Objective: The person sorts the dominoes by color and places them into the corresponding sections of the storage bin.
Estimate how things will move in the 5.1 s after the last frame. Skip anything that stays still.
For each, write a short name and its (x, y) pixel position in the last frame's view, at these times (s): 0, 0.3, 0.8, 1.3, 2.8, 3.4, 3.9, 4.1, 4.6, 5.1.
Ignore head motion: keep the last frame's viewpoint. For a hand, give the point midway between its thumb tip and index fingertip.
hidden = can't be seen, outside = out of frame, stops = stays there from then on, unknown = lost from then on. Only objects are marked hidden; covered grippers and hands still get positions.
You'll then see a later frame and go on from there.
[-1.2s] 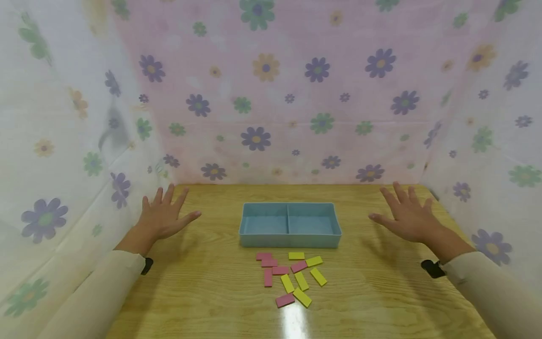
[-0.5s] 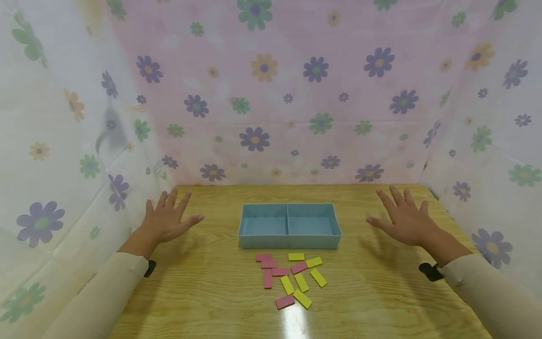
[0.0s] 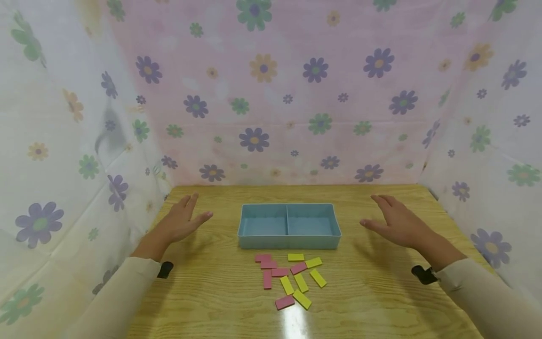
left hand: (207, 204) (218, 207) (233, 206) (242, 211) (246, 219) stops
right hand: (373, 209) (369, 212) (362, 224) (356, 239) (327, 272) (325, 277) (321, 277) stops

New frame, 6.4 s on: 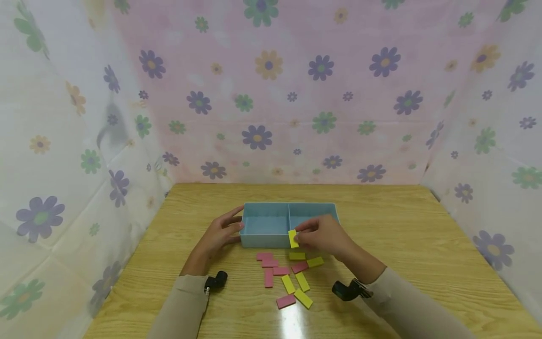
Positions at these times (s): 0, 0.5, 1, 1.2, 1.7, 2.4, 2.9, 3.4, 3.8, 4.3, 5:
yellow domino: (293, 238) (284, 226) (276, 214) (272, 213) (264, 214) (254, 220) (253, 222) (250, 225) stops
right hand: (300, 236) (290, 223) (282, 213) (278, 210) (269, 212) (259, 220) (258, 224) (257, 226) (260, 218) (259, 217) (268, 207)

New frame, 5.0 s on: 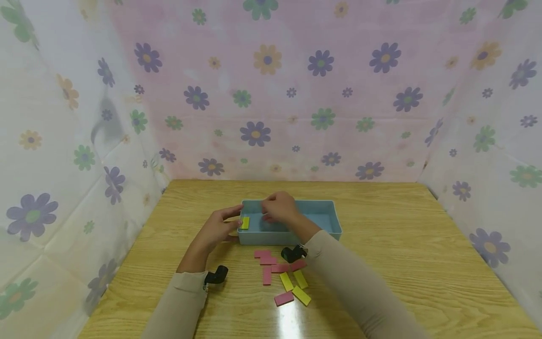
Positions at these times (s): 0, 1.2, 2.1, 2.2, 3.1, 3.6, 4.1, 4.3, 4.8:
right hand: (266, 205) (302, 232) (318, 245) (318, 247) (320, 262) stops

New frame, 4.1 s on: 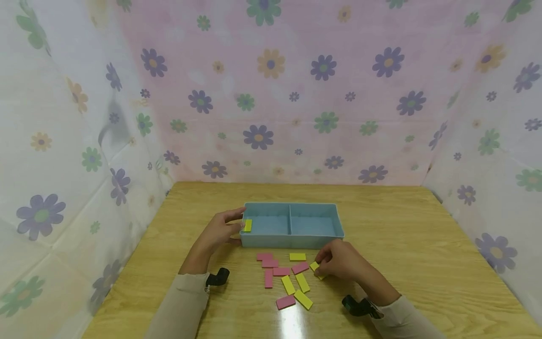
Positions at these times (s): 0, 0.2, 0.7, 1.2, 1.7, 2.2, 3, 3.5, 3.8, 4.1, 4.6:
yellow domino: (318, 269) (318, 269) (318, 270) (316, 264) (313, 255) (307, 240) (287, 221) (278, 217) (275, 215) (271, 214) (265, 215)
right hand: (321, 271) (321, 271) (322, 269) (321, 262) (318, 253) (312, 239) (292, 220) (284, 216) (280, 213) (276, 214) (271, 215)

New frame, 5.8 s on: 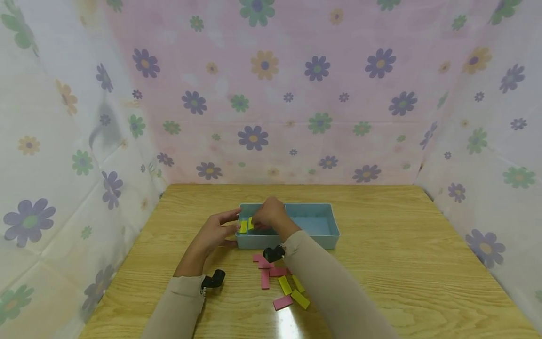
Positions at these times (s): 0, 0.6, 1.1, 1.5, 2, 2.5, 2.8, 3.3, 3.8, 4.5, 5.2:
right hand: (258, 224) (262, 219) (261, 206) (260, 206) (258, 207) (258, 206) (259, 204) (268, 206) (285, 213) (306, 223) (317, 229)

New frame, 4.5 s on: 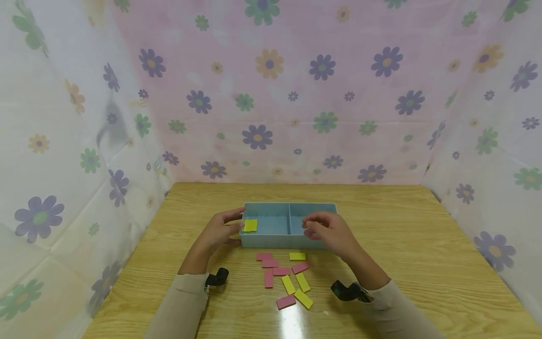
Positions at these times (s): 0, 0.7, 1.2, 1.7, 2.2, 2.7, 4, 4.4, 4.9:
yellow domino: (297, 256) (297, 256) (297, 256) (297, 256) (302, 257) (316, 260) (314, 265) stops
right hand: (310, 223) (321, 229) (317, 238) (305, 252) (310, 252) (322, 253) (317, 266) stops

